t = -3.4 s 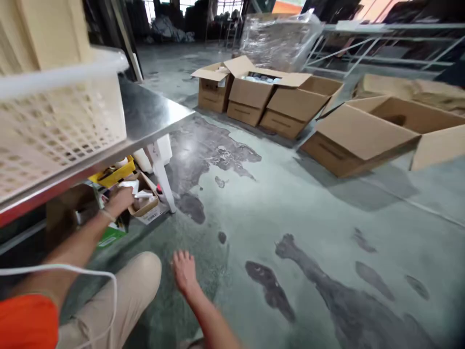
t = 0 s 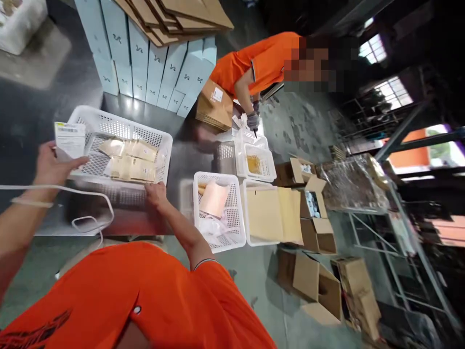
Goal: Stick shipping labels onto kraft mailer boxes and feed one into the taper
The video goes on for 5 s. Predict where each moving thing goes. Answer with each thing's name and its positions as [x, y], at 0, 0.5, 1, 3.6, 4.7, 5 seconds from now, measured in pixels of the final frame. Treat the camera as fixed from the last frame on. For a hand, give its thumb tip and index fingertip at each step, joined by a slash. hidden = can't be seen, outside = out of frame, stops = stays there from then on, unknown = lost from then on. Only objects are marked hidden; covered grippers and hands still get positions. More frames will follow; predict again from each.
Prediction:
strip of white shipping labels: hidden [111, 165] [142, 170] [142, 160] [148, 128] [145, 129]
white perforated basket of kraft packets: [118, 150] [122, 168] [132, 180] stops
right hand: [148, 194]/[146, 196] [146, 204]/[148, 198] [154, 166]/[155, 160] [157, 155]/[159, 162] [175, 110]/[170, 113] [174, 112]/[171, 113]

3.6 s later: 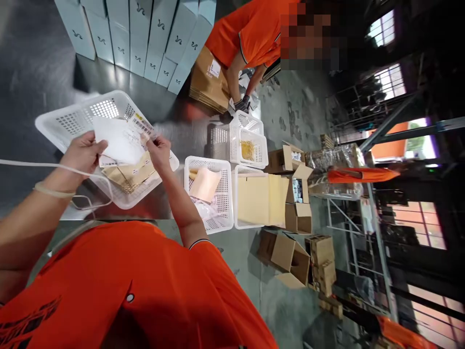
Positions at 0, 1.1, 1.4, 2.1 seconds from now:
strip of white shipping labels: [124, 139] [127, 99] [123, 100] [118, 100]
left hand: [116, 140]/[108, 130] [109, 157]/[87, 103] [99, 151]/[83, 102] [91, 145]/[80, 103]
right hand: [142, 134]/[145, 142] [160, 77]/[154, 80] [159, 80]/[155, 79] [155, 76]/[153, 82]

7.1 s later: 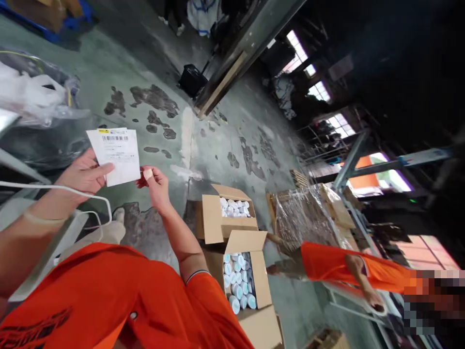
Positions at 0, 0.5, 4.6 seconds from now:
strip of white shipping labels: [116, 155] [162, 72] outside
left hand: [123, 167]/[115, 148] [171, 73]/[161, 70] outside
right hand: [141, 165]/[139, 168] [170, 85]/[171, 92] outside

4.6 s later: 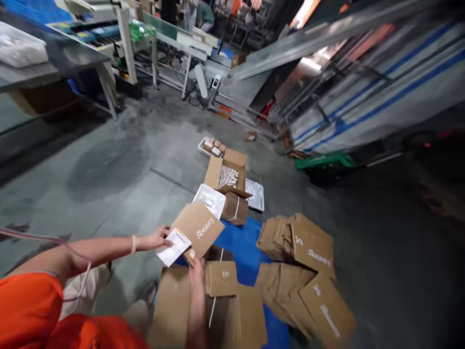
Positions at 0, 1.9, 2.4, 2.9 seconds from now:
strip of white shipping labels: [174, 246] [66, 29] [73, 38] [71, 39]
flat kraft mailer box: [198, 227] hidden [67, 15] [67, 15]
left hand: [175, 247]/[174, 244] [63, 21]/[59, 31] [74, 36]/[75, 48] [73, 32]/[69, 45]

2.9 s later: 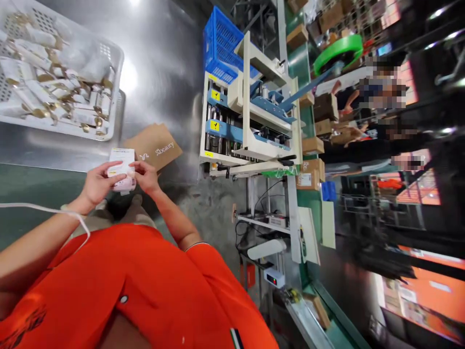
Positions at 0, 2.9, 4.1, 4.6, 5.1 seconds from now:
strip of white shipping labels: [121, 170] [131, 176] [87, 171] [100, 166] [113, 179]
left hand: [128, 177]/[120, 161] [127, 189]/[122, 170] [80, 164]/[85, 168] [92, 150]/[92, 156] [119, 183]/[112, 165]

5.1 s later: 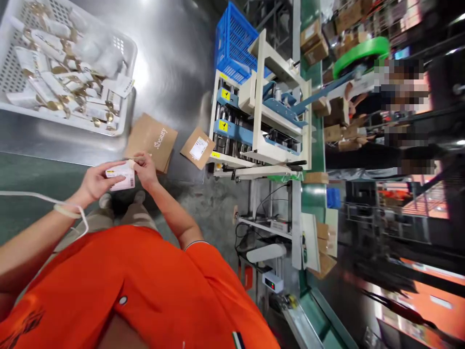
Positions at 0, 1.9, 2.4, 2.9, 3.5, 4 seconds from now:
strip of white shipping labels: [121, 175] [137, 179] [144, 182] [125, 188] [130, 187] [144, 178]
flat kraft mailer box: [151, 142] [153, 147] [203, 151] stops
left hand: [128, 180]/[120, 161] [143, 165]/[141, 158] [148, 189]/[142, 172] [127, 181]/[114, 175] [140, 190]/[133, 183] [147, 190]/[143, 187]

